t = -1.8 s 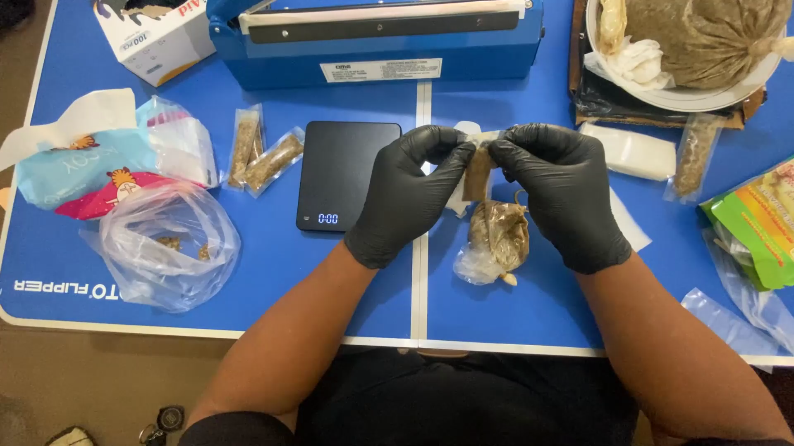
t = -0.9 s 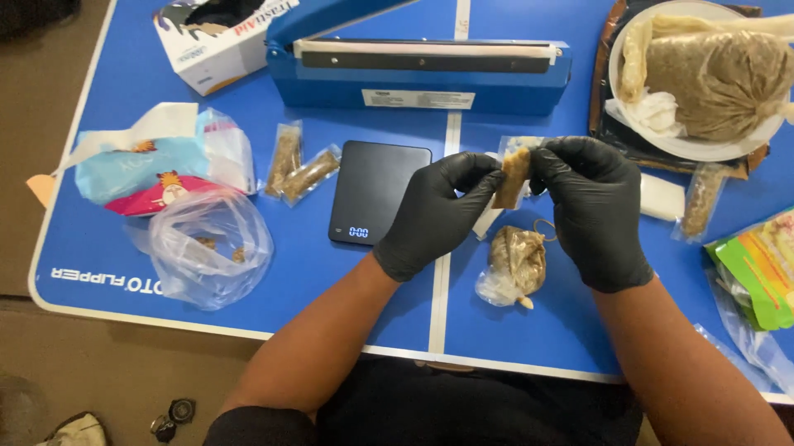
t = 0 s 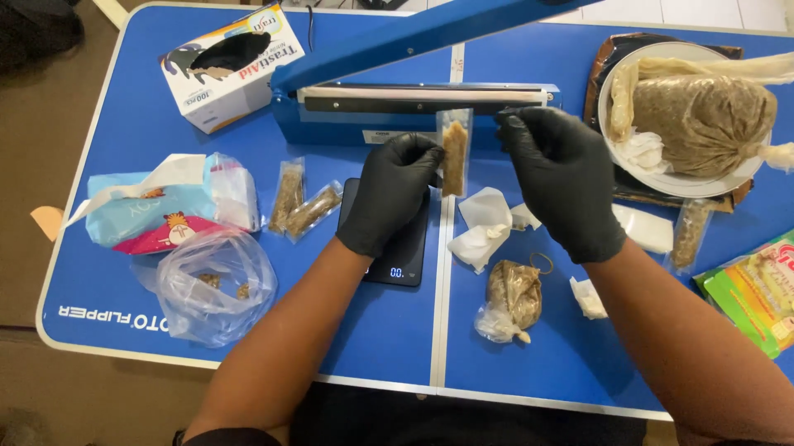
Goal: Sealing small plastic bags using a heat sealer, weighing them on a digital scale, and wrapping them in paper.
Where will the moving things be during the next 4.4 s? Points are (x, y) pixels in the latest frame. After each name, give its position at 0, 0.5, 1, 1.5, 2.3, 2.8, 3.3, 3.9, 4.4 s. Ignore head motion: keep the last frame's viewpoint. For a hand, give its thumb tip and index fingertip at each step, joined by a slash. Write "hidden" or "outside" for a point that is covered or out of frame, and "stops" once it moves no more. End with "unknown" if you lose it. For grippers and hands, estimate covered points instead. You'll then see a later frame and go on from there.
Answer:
small clear sachet of brown filling: (454, 154) (430, 125) (424, 119) (431, 121) (441, 161) (443, 166) (447, 159) (439, 153) (441, 153)
left hand: (442, 150)/(450, 152) (422, 118)/(425, 121) (409, 111)/(415, 117) (420, 117)/(428, 119) (432, 133)/(435, 131) (443, 140)/(442, 132) (443, 141)/(449, 133) (438, 133)/(441, 125) (442, 128)/(441, 120)
right hand: (514, 110)/(503, 114) outside outside outside (453, 139)/(456, 130) (448, 139)/(447, 126) (450, 137)/(452, 131) (443, 131)/(446, 125) (453, 120)/(452, 116)

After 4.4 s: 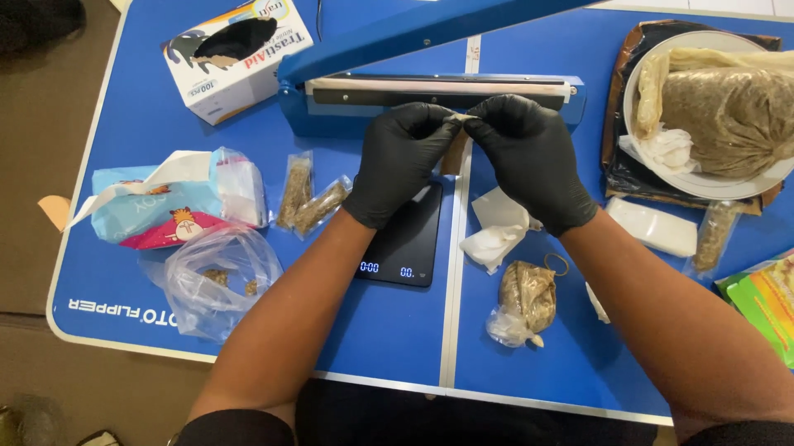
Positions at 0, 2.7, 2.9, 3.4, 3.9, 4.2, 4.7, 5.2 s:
small clear sachet of brown filling: (455, 149) (435, 120) stops
left hand: (456, 122)/(456, 113) (435, 118)/(437, 120) (439, 119)/(440, 121) (435, 117)/(443, 121) (434, 115)/(441, 124) (429, 120)/(440, 129) (433, 133)/(435, 130) (428, 129)/(434, 124)
right hand: (469, 114)/(468, 109) outside outside (539, 19)/(548, 20) (539, 24)/(545, 30) (536, 26)/(538, 31) stops

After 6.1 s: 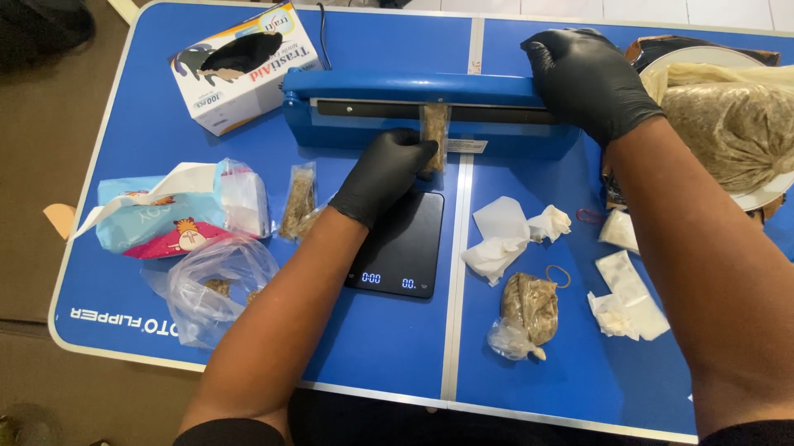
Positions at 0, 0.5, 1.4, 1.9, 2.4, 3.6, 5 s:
small clear sachet of brown filling: (434, 135) (435, 135) (450, 234) (452, 285) (446, 304) (434, 301) hidden
crumpled white tissue: (496, 240) (496, 240) (496, 240) (496, 240) (496, 240) (496, 240) (467, 291)
left hand: (436, 142)/(437, 140) (443, 141)/(439, 139) (450, 256)/(456, 254) (446, 279)/(456, 269) (437, 284)/(448, 284) (450, 293)/(449, 282) (458, 291)/(461, 314)
right hand: (531, 46)/(530, 44) (532, 41)/(541, 45) (491, 236)/(486, 203) (469, 267)/(464, 260) (463, 282)/(458, 273) (548, 256)/(530, 211) (485, 284)/(473, 276)

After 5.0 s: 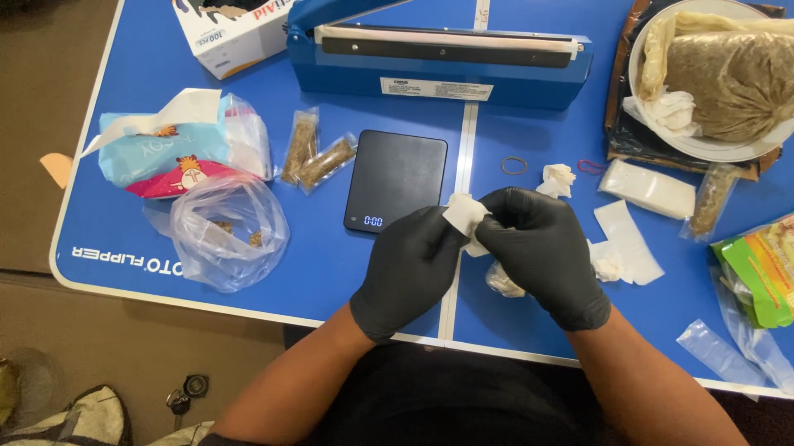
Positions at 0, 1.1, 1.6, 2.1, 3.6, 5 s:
small clear sachet of brown filling: hidden (468, 224) (471, 230) hidden (311, 127) (308, 162)
crumpled white tissue: (466, 218) (484, 202) (477, 211) (471, 202) (548, 154) (584, 153)
left hand: (458, 217)/(460, 240) (458, 204)/(465, 195) (459, 211)/(461, 226) (456, 207)/(456, 225) (294, 130)/(295, 133) (510, 241)/(506, 225)
right hand: (484, 217)/(472, 210) (502, 208)/(488, 190) (486, 205)/(482, 193) (484, 205)/(481, 192) (576, 166)/(556, 147) (629, 224)/(647, 213)

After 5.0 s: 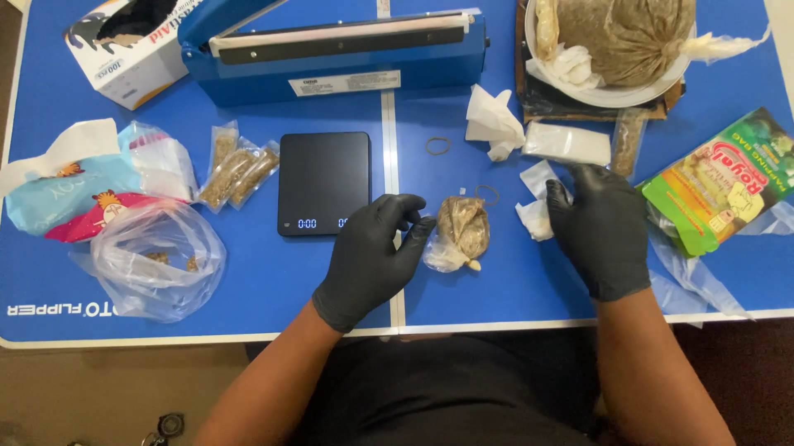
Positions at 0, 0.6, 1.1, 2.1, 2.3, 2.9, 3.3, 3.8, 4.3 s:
small empty clear plastic bag: (676, 295) (652, 297) (634, 299) (473, 296) (469, 266) (408, 234) (398, 240) (399, 247) (405, 251)
left hand: (428, 218)/(424, 203) (430, 223)/(423, 205) (429, 228)/(425, 208) (429, 235)/(426, 215) (452, 261)/(448, 224) (408, 244)/(411, 242) (406, 240)/(408, 241) (405, 248)/(408, 233) (413, 260)/(406, 257)
right hand: (549, 183)/(564, 169) (576, 202)/(579, 185) (599, 326)/(647, 285) (485, 316)/(471, 302) (484, 256)/(488, 255) (424, 229)/(434, 226) (422, 238)/(421, 229) (428, 244)/(418, 251) (426, 266)/(419, 254)

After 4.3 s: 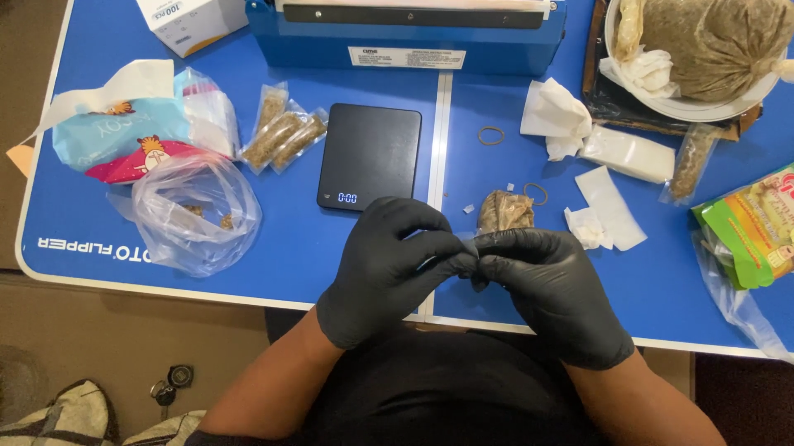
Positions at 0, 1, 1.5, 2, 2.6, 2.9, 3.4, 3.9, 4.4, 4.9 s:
small empty clear plastic bag: (468, 243) (482, 241) (477, 246) (480, 241) (469, 218) (479, 230) (475, 245) (463, 214) (491, 250) (491, 253)
left hand: (470, 254)/(463, 249) (477, 257)/(486, 240) (466, 243)/(473, 239) (475, 250)/(476, 243) (478, 259)/(476, 243) (472, 255)/(477, 240) (470, 255)/(476, 243) (478, 258)/(481, 238) (478, 260)/(490, 228) (477, 265)/(495, 234)
right hand: (473, 261)/(467, 248) (477, 238)/(482, 231) (477, 244)/(483, 233) (473, 250)/(477, 233) (490, 253)/(496, 233) (482, 253)/(492, 229) (484, 260)/(489, 234) (495, 253)/(495, 236) (494, 250)/(494, 246) (497, 255)/(498, 244)

